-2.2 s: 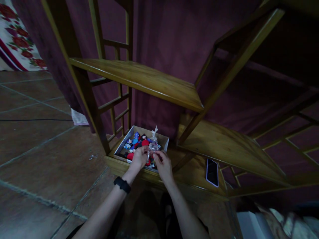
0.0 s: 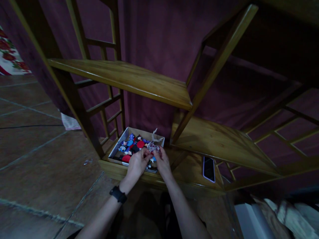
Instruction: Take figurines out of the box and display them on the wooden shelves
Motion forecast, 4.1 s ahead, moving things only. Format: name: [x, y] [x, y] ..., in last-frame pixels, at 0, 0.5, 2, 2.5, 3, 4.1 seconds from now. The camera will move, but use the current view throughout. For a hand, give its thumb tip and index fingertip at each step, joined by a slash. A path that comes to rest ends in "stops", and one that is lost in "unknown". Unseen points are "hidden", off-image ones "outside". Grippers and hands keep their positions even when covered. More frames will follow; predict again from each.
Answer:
left hand: [151, 156]/[150, 156] [151, 152]/[147, 144] [148, 153]/[150, 149] [144, 155]/[142, 156] [144, 157]/[144, 149] [147, 158]/[148, 150]
right hand: [155, 151]/[155, 146] [156, 151]/[154, 147] [156, 152]/[153, 150] [155, 154]/[152, 151] [155, 155]/[151, 154] [156, 155]/[154, 151]

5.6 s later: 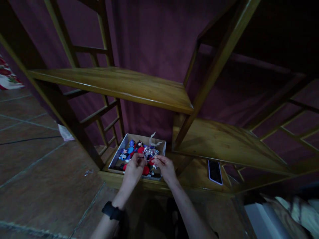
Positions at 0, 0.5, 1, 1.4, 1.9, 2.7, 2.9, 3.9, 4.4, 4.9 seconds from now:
right hand: [155, 160]/[153, 158] [151, 162]/[149, 160] [145, 167]/[144, 163] [152, 162]/[149, 160] [150, 162]/[147, 158] [151, 162]/[149, 161] [149, 164]/[147, 162] [151, 162]/[148, 160] [152, 162]/[148, 158] [152, 161]/[149, 157]

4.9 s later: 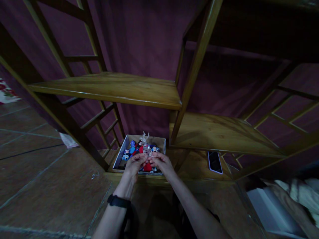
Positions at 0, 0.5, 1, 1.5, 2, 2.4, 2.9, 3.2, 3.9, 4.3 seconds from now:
right hand: [152, 158]/[149, 155] [156, 153]/[152, 153] [156, 153]/[153, 153] [156, 152]/[153, 154] [158, 151]/[155, 155] [158, 151]/[154, 155] [154, 154]/[152, 160] [153, 156]/[150, 160] [152, 158]/[149, 157] [150, 158]/[150, 150]

